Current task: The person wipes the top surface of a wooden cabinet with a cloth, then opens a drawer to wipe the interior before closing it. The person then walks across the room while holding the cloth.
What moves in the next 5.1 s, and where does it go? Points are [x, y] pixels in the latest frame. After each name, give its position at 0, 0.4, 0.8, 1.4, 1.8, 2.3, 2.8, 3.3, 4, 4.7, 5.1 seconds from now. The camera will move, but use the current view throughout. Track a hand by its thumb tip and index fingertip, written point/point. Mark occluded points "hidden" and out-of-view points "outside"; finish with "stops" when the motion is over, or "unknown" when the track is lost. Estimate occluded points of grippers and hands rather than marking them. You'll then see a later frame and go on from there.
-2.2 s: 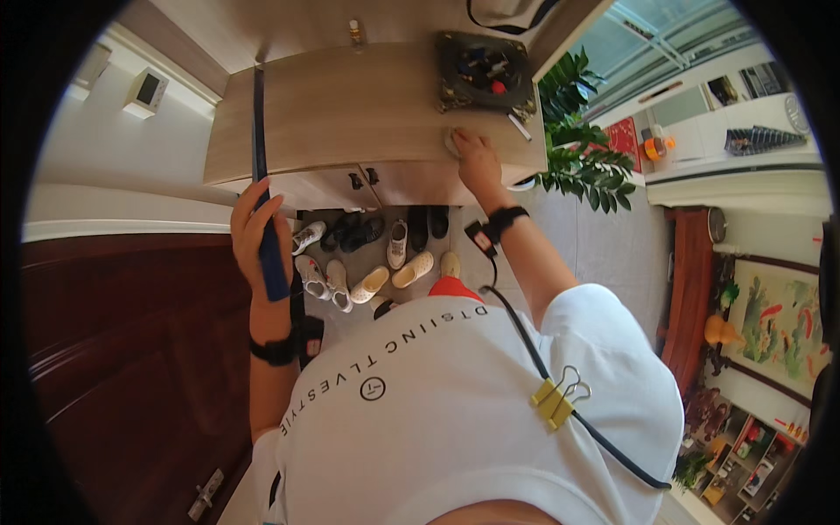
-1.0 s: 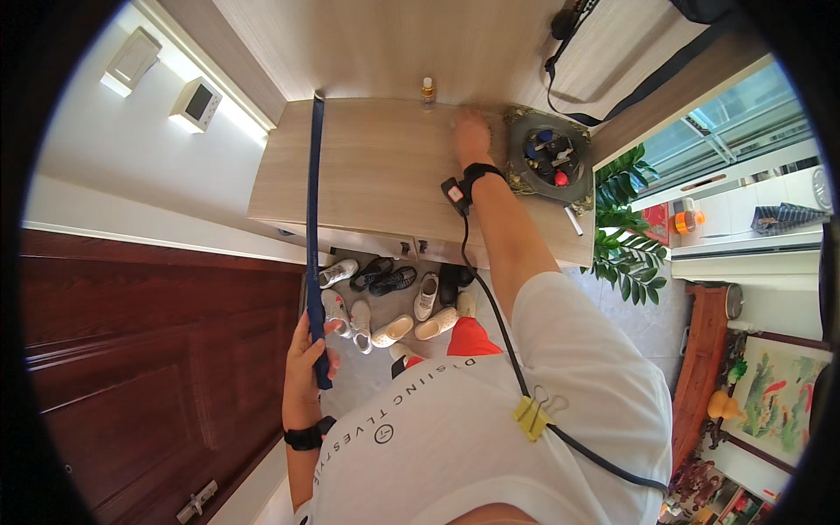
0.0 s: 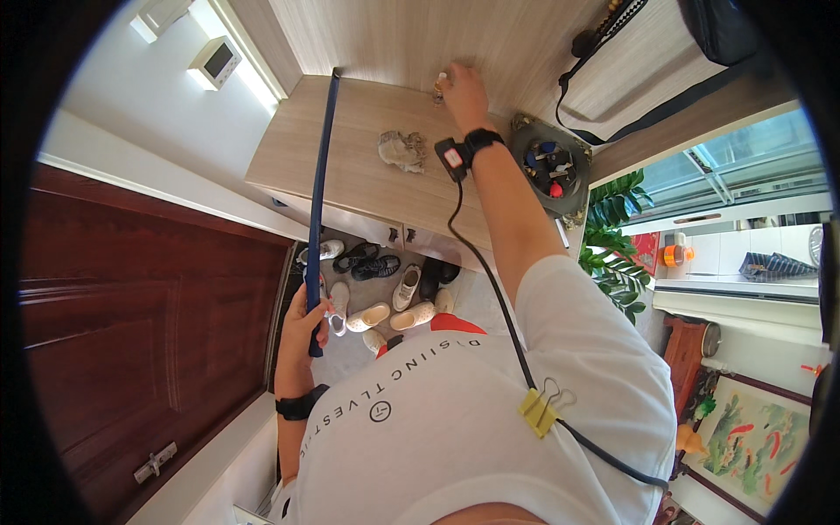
long blue shoehorn: [316, 207] [317, 199] [316, 202] [289, 209] [278, 202] [254, 189] [266, 178] [281, 174] [250, 196] stops
gray-beige wiping cloth: [402, 151] [402, 151] [402, 151] [422, 176] [440, 116] [376, 97] [367, 91] [401, 101] [304, 82] [300, 85] [308, 83]
small amber bottle with white cap: [441, 85] [472, 102] [499, 117] [506, 109] stops
left hand: [326, 304]/[321, 281] [325, 303]/[321, 283] [323, 301]/[320, 284] [303, 316]/[295, 290] [291, 350]/[274, 317] [286, 354]/[262, 323] [291, 349]/[271, 319] [292, 347]/[273, 315] [296, 363]/[273, 338] stops
right hand: [441, 81]/[447, 70] [459, 91]/[462, 83] [501, 107]/[502, 98] [435, 184]/[416, 168] [445, 122]/[440, 107] [383, 98]/[375, 90] [370, 93]/[372, 92] [410, 104]/[401, 93] [306, 84]/[307, 83] [304, 90]/[299, 89] [310, 85]/[307, 83]

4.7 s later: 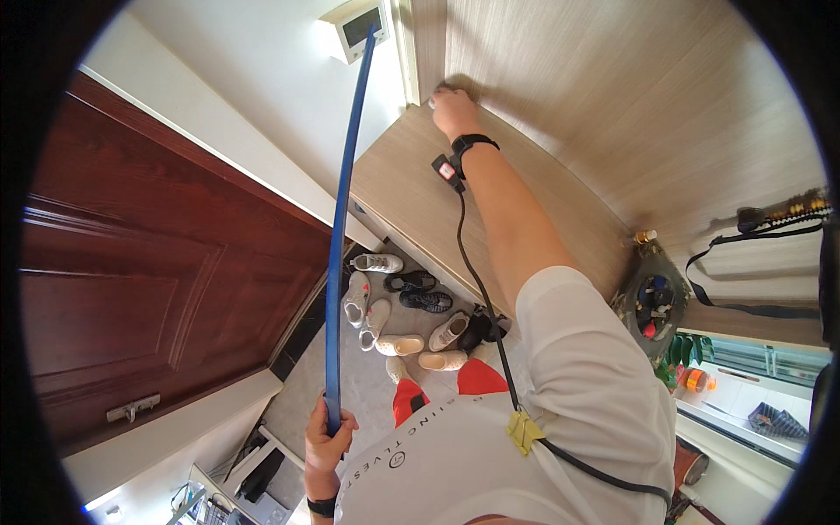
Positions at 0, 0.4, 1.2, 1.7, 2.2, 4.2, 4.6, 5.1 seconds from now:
long blue shoehorn: [340, 217] [346, 214] [356, 216] [363, 224] [312, 248] [317, 235] [365, 228] [408, 249]
gray-beige wiping cloth: [437, 97] [445, 99] [442, 220] [470, 249] [389, 202] [397, 197] [521, 159] [592, 234]
left hand: [348, 422]/[327, 386] [349, 421]/[328, 384] [350, 408]/[334, 370] [338, 402]/[325, 357] [314, 406]/[294, 364] [320, 416]/[299, 382] [338, 410]/[324, 374] [346, 406]/[340, 369]
right hand: [440, 107]/[434, 101] [450, 103]/[445, 98] [450, 226]/[434, 217] [479, 263]/[465, 246] [388, 218]/[375, 199] [403, 205]/[392, 196] [523, 170]/[525, 157] [587, 246]/[595, 236]

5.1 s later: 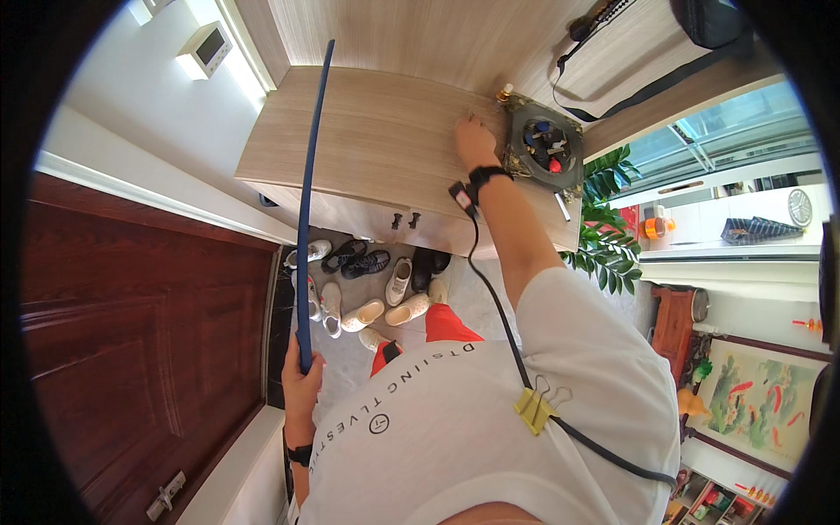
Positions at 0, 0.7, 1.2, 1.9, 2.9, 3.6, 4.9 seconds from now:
long blue shoehorn: [306, 194] [282, 222] [283, 219] [283, 193] [259, 201] [254, 224] [255, 234]
gray-beige wiping cloth: [467, 122] hidden hidden [397, 138] [389, 86] [288, 80] [275, 189]
left hand: [319, 358]/[298, 327] [307, 365]/[287, 337] [315, 363]/[294, 338] [317, 343]/[293, 317] [302, 355]/[281, 333] [323, 376]/[297, 357] [312, 379]/[288, 359]
right hand: [464, 131]/[468, 120] [366, 134]/[367, 126] [405, 113]/[405, 104] [405, 143]/[399, 133] [390, 93]/[394, 82] [291, 86]/[288, 84] [280, 195]/[272, 193]

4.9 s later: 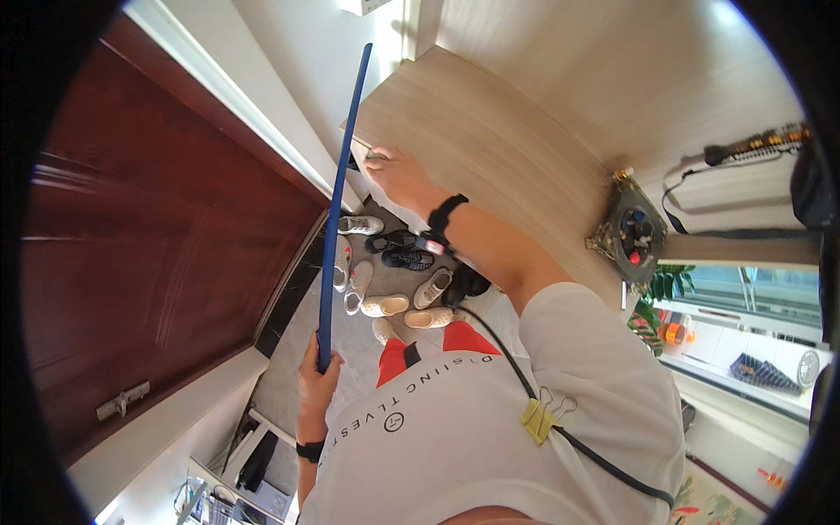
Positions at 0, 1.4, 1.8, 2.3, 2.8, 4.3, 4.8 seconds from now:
long blue shoehorn: [337, 194] [396, 186] [354, 202] [322, 210] [386, 231] [421, 204] [399, 192]
gray-beige wiping cloth: [375, 159] [537, 252] [398, 188] [393, 163] [506, 251] [559, 275] [574, 266]
left hand: [336, 360]/[319, 331] [352, 319]/[343, 281] [322, 350]/[310, 313] [296, 355]/[285, 317] [316, 343]/[315, 304] [390, 294]/[388, 281] [366, 302]/[358, 288]
right hand: [378, 167]/[371, 162] [540, 268]/[533, 248] [407, 206]/[398, 188] [387, 182]/[390, 174] [505, 264]/[503, 253] [559, 275]/[564, 257] [570, 280]/[569, 261]

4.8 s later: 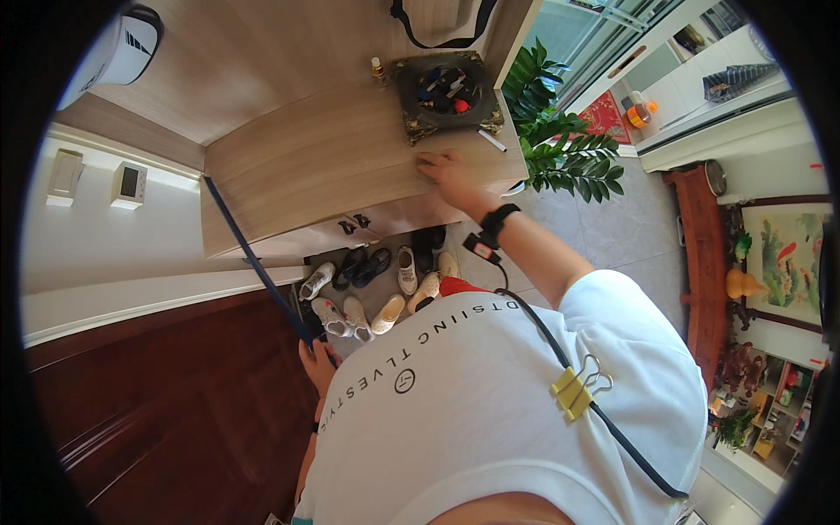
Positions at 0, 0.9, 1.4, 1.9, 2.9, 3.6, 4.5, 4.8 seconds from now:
long blue shoehorn: [255, 262] [306, 188] [315, 171] stops
gray-beige wiping cloth: [428, 165] [468, 162] [506, 112] [516, 111] [508, 104] [483, 101] [403, 108] [385, 113]
small amber bottle with white cap: [378, 68] [378, 68] [378, 68] [372, 75] [263, 107] stops
dark square ornate tray with small items: [448, 94] [448, 94] [448, 94] [448, 94] [448, 94] [424, 99] [351, 110] [337, 115]
left hand: [314, 340]/[306, 335] [358, 191]/[367, 190] [359, 165]/[360, 169] [378, 91]/[361, 80] [339, 117]/[327, 119] [389, 117]/[390, 121] [306, 141]/[305, 144] [292, 146]/[292, 146]
right hand: [437, 178]/[420, 167] [471, 161]/[456, 146] [513, 108]/[505, 96] [526, 107]/[515, 96] [516, 94]/[501, 90] [490, 85]/[476, 88] [410, 91]/[396, 96] [392, 96]/[380, 101]

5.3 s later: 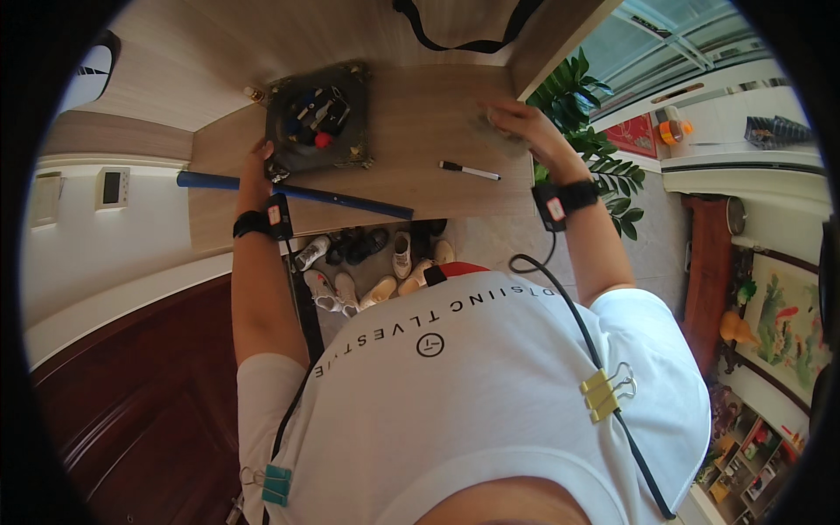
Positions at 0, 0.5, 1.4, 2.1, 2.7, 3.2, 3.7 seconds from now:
gray-beige wiping cloth: [499, 121] [485, 188] [463, 142] [445, 87] [485, 68] [499, 88] [513, 109]
white marker with black cap: [470, 171] [460, 153] [369, 112] stops
left hand: [269, 140]/[276, 134] [255, 147]/[247, 143] [296, 191]/[295, 178] [299, 191]/[298, 182] stops
right hand: [490, 128]/[481, 109] [470, 186]/[465, 171] [466, 151]/[456, 137] [444, 95]/[434, 80] [482, 81]/[478, 72] [505, 102]/[509, 101] [516, 115]/[512, 105]

